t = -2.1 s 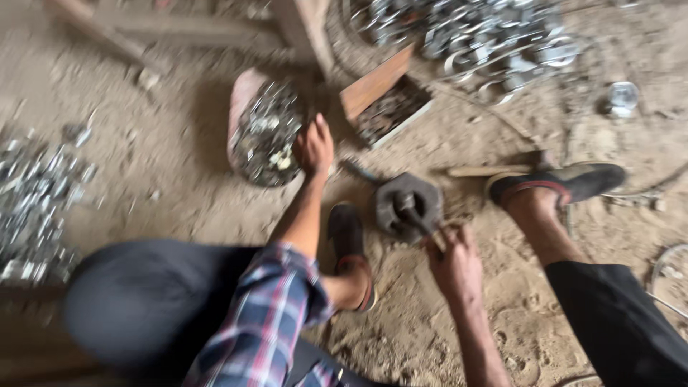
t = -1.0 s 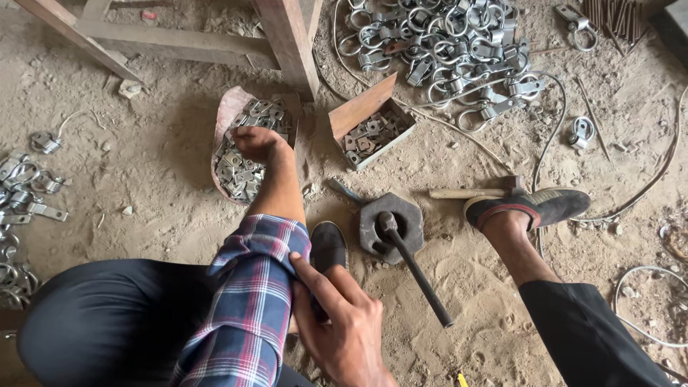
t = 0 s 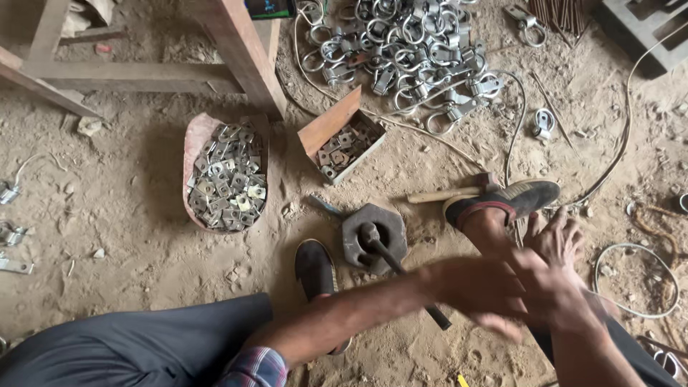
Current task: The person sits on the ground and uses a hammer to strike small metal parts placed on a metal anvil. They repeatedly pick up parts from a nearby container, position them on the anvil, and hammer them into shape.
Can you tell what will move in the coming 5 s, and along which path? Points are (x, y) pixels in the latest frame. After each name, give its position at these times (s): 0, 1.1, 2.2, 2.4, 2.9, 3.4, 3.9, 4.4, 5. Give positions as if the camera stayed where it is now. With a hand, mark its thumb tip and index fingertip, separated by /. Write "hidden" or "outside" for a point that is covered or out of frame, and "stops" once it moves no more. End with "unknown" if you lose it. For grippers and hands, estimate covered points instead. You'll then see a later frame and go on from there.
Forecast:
dark-handled ball-peen hammer: (400, 270) (400, 270) (388, 261) (385, 258) (387, 261) (390, 261) (391, 261) (388, 260) (407, 242)
small metal bracket with hole: hidden hidden hidden hidden (217, 166) (349, 190) (351, 187) (350, 188) (338, 184)
left hand: (519, 332)/(558, 307) outside/(608, 378) (211, 181)/(199, 171) (221, 184)/(208, 177) (221, 154)/(215, 155) (359, 190)/(353, 179) (346, 194)/(353, 180) (352, 186)/(351, 181) (353, 188)/(342, 178)
right hand: (524, 210)/(551, 192) (520, 211)/(551, 194) (405, 287)/(398, 261) (405, 284)/(398, 257) (393, 279)/(397, 257) (396, 279)/(398, 260) (395, 280)/(400, 261) (397, 276)/(395, 258) (409, 266)/(411, 240)

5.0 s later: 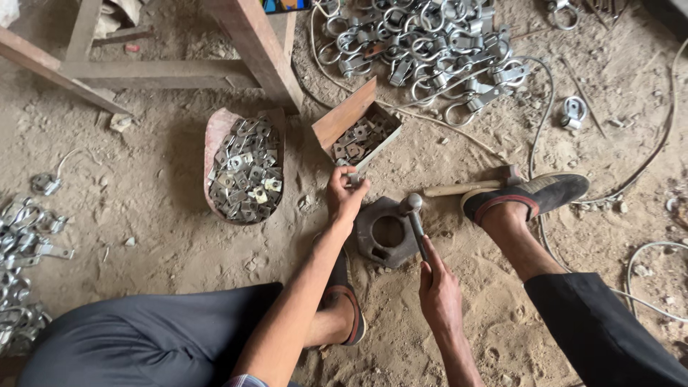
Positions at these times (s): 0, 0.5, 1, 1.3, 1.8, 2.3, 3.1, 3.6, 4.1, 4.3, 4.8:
small metal bracket with hole: (353, 178) (369, 205) (374, 207) stops
left hand: (368, 183)/(357, 173) (376, 209)/(369, 196) (381, 216)/(371, 200) (378, 219)/(359, 193) (379, 220)/(368, 201) (378, 219)/(367, 201) (378, 219)/(367, 201) (378, 220)/(368, 200) (378, 219)/(370, 200) (378, 220)/(373, 203) (384, 217)/(375, 208)

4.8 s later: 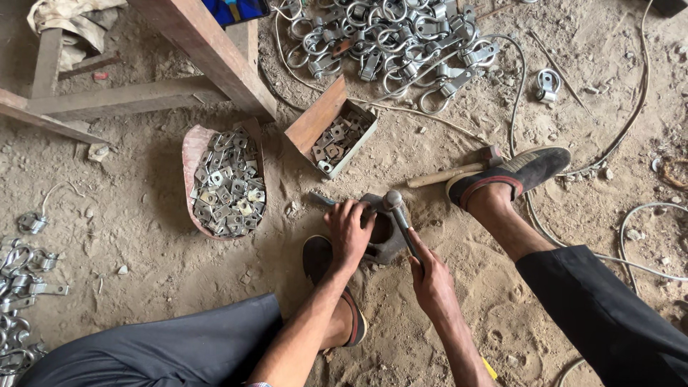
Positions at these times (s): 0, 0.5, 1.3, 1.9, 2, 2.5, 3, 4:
dark-handled ball-peen hammer: (406, 232) (407, 232) (405, 230) (407, 230) (407, 231) (404, 231) (408, 225) (393, 228)
left hand: (374, 215)/(364, 206) (366, 206)/(359, 201) (376, 213)/(367, 203) (379, 215)/(366, 195) (374, 216)/(369, 194) (375, 217)/(371, 196) (368, 223)/(340, 190) (352, 217)/(350, 200)
right hand: (413, 258)/(413, 230) (413, 260)/(415, 231) (411, 258)/(412, 230) (411, 259)/(413, 227) (412, 259)/(413, 227) (408, 260)/(413, 228) (409, 251)/(414, 223) (398, 254)/(398, 226)

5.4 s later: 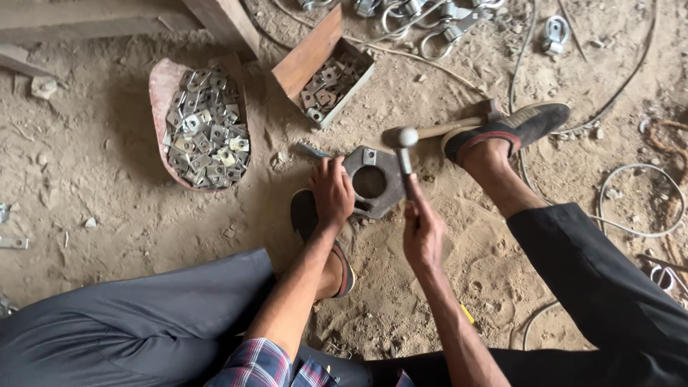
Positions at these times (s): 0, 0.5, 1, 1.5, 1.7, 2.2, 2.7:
dark-handled ball-peen hammer: (409, 178) (385, 188) stops
right hand: (409, 202)/(414, 179) (393, 212)/(390, 189) (394, 211)/(392, 185) stops

